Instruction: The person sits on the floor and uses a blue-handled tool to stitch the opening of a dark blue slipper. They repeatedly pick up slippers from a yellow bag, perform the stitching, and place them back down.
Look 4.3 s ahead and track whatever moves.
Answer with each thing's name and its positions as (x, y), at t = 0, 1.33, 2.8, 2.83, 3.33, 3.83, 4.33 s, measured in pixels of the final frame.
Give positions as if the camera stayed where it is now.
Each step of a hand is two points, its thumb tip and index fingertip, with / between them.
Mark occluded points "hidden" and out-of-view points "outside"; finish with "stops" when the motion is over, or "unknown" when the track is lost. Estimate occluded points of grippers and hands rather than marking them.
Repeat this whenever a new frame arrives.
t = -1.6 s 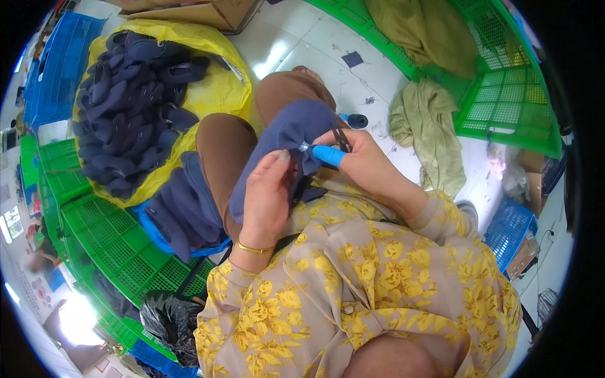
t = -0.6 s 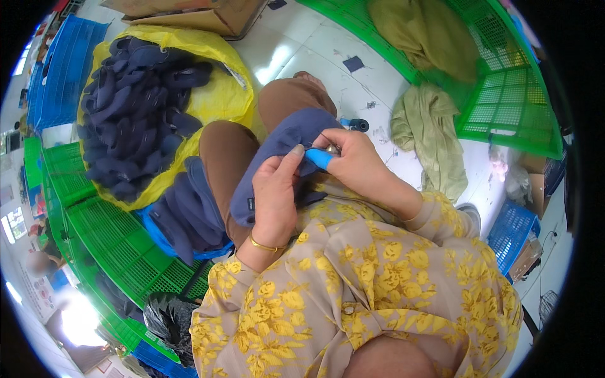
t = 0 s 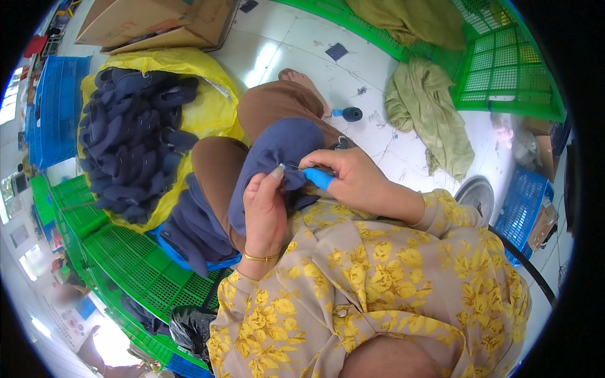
dark blue slipper with bow: (269, 159) (266, 162) (262, 173) (261, 173) (271, 172) stops
black thread snips: (333, 161) (326, 162) (343, 90) (353, 77) (503, 42) (328, 186) (324, 186)
sewing needle with thread: (294, 168) (288, 173) (304, 100) (320, 79) (491, 23) (301, 179) (299, 178)
left hand: (277, 169)/(274, 187) (275, 178)/(275, 181) (282, 182)/(289, 174) (282, 182)/(289, 176) (293, 182)/(298, 183) stops
right hand: (313, 175)/(304, 167) (310, 178)/(300, 169) (311, 110)/(302, 103) (333, 91)/(320, 83) (496, 40)/(486, 27) (333, 183)/(311, 174) (332, 182)/(310, 173)

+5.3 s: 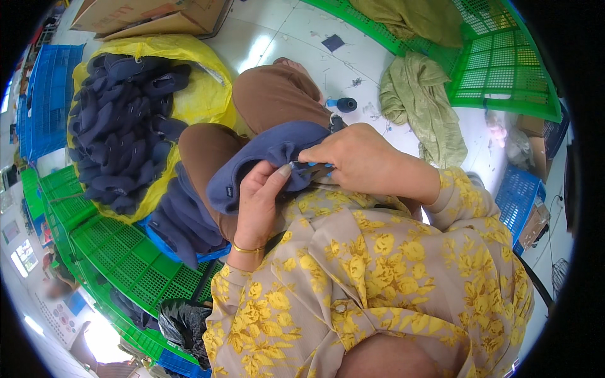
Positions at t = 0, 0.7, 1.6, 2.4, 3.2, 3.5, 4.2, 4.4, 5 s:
dark blue slipper with bow: (265, 155) (265, 154) (262, 153) (254, 156) (246, 162) (244, 164) (202, 160) (211, 187) (220, 187)
black thread snips: (320, 171) (315, 175) (317, 151) (312, 143) (279, 142) (266, 169) (315, 63) hidden (259, 185)
sewing needle with thread: (296, 162) (296, 161) (300, 156) (289, 156) hidden hidden hidden hidden (238, 203)
left hand: (285, 169)/(294, 159) (287, 168)/(289, 166) (284, 167)/(287, 164) (287, 159)/(291, 159) (284, 164)/(288, 155) (280, 166)/(283, 150) (239, 209)/(225, 201) (243, 224)/(232, 217) (249, 222)/(231, 218)
right hand: (327, 169)/(314, 161) (332, 174)/(305, 158) (329, 150)/(308, 148) (311, 150)/(304, 133) (288, 160)/(286, 155) (279, 180)/(265, 177) (291, 100)/(271, 88) unknown

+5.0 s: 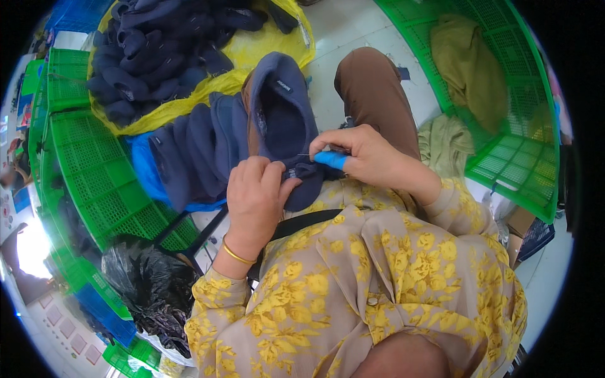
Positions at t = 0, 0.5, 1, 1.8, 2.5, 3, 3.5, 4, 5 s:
black thread snips: (338, 147) (334, 163) (328, 163) (327, 165) (323, 166) (300, 188) (326, 172) (310, 175) (483, 54)
sewing needle with thread: (303, 155) (305, 176) (301, 177) (303, 180) (302, 178) hidden hidden hidden hidden
left hand: (293, 183)/(282, 168) (293, 186)/(290, 177) (292, 187)/(289, 177) (296, 189)/(293, 180) (296, 187)/(293, 178) (295, 184)/(293, 176) (294, 182)/(292, 175) (293, 182)/(291, 173) (294, 183)/(289, 179)
right hand: (321, 160)/(316, 154) (341, 172)/(316, 169) (322, 175)/(313, 173) (321, 176)/(305, 176) (320, 174)/(309, 166) (316, 188)/(295, 180) (319, 194)/(301, 189) (311, 181)/(296, 178) (486, 36)/(485, 45)

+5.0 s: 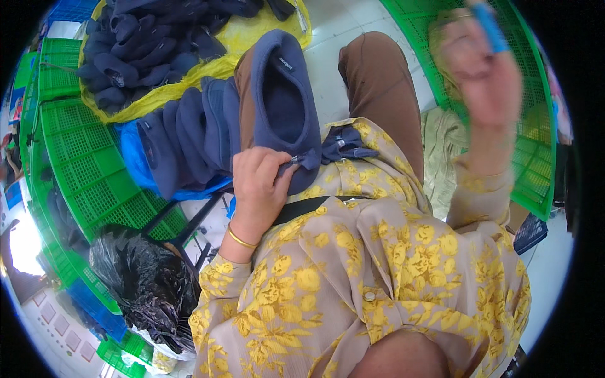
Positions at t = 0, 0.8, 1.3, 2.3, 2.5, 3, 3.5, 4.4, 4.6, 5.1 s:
black thread snips: (487, 43) (327, 156) (308, 157) (291, 161) (292, 158) (374, 73) (320, 162) (306, 171) stops
sewing needle with thread: hidden (303, 154) (294, 151) (282, 158) (279, 159) (288, 159) (298, 159) (295, 156) stops
left hand: (290, 166)/(286, 162) (289, 168)/(287, 161) (288, 166)/(286, 161) (281, 174)/(283, 167) (282, 174)/(284, 168) (282, 173)/(284, 164) (282, 173)/(282, 165) (282, 178)/(285, 164) (281, 177)/(285, 166) (280, 173)/(281, 165)
right hand: (490, 26)/(489, 34) (326, 158)/(314, 152) (317, 161)/(309, 154) (296, 158)/(280, 145) (301, 158)/(287, 152) (333, 101)/(316, 107) (327, 164)/(318, 162) (321, 175)/(315, 159) (318, 173)/(305, 157) (317, 173)/(308, 157)

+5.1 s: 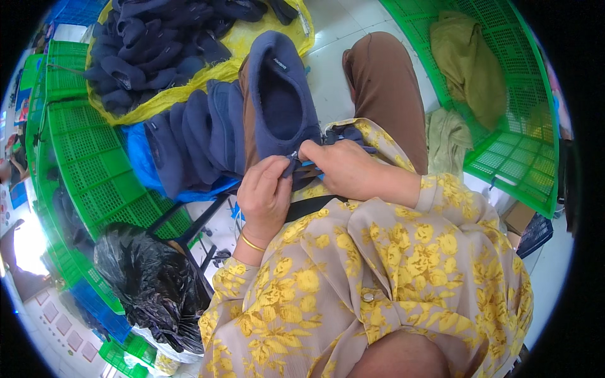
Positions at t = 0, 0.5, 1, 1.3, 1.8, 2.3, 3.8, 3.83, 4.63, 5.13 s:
dark blue slipper with bow: (282, 110) (283, 109) (284, 108) (283, 105) (290, 98) (325, 109) (317, 122) (318, 122) (321, 123) (321, 128)
black thread snips: (308, 170) (307, 162) (296, 153) (289, 157) (332, 106) (435, 84) (476, 188) (474, 186) (397, 121) (399, 131)
sewing needle with thread: (296, 154) (288, 157) (284, 158) (286, 147) (291, 115) (399, 80) (465, 177) (463, 177) (366, 110) (364, 126)
left hand: (284, 171)/(285, 164) (291, 176)/(292, 168) (291, 178)/(297, 170) (292, 180)/(298, 172) (277, 155)/(288, 139) (321, 119)/(321, 115) (317, 75)/(316, 89) (318, 76)/(317, 90) (327, 78)/(325, 87) (324, 83)/(322, 90)
right hand: (321, 173)/(312, 157) (313, 167)/(304, 147) (298, 161)/(292, 152) (289, 161)/(279, 157) (301, 118)/(292, 113) (405, 88)/(400, 76) (468, 178)/(467, 176) (467, 178)/(466, 175) (365, 117)/(374, 125) (370, 124)/(377, 142)

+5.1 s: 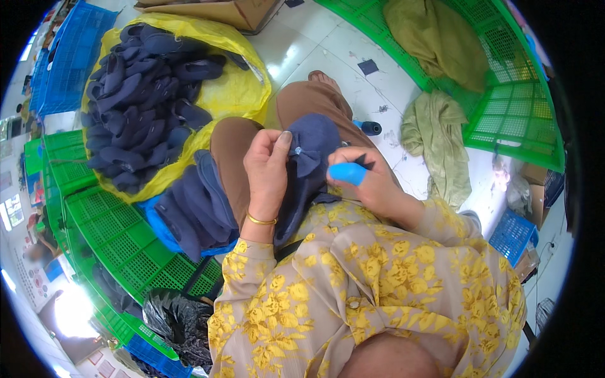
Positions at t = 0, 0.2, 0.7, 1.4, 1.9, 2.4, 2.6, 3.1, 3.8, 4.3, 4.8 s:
black thread snips: (363, 163) (370, 170) (378, 177) (408, 154) (344, 160) (341, 166) (337, 156) (341, 161) (335, 157) (335, 152) (320, 142)
sewing needle with thread: (328, 171) (336, 175) (341, 183) (399, 155) (331, 164) (320, 163) (321, 165) (315, 156) (315, 157) (313, 154) hidden
left hand: (288, 134)/(289, 140) (294, 134)/(294, 143) (301, 126)/(290, 145) (306, 152)/(300, 145) (298, 150)/(301, 148) (301, 150)/(304, 148) (302, 151)/(305, 149) (297, 148)/(302, 148) (297, 147)/(303, 150) (297, 146)/(304, 146) (306, 148)/(312, 147)
right hand: (332, 169)/(345, 180) (340, 180)/(352, 189) (346, 181)/(356, 193) (398, 160)/(400, 149) (341, 167)/(339, 158) (329, 173)/(331, 173) (328, 169)/(329, 171) (330, 166)/(321, 164) (333, 167)/(325, 156) (326, 165)/(325, 153) (312, 156)/(312, 140)

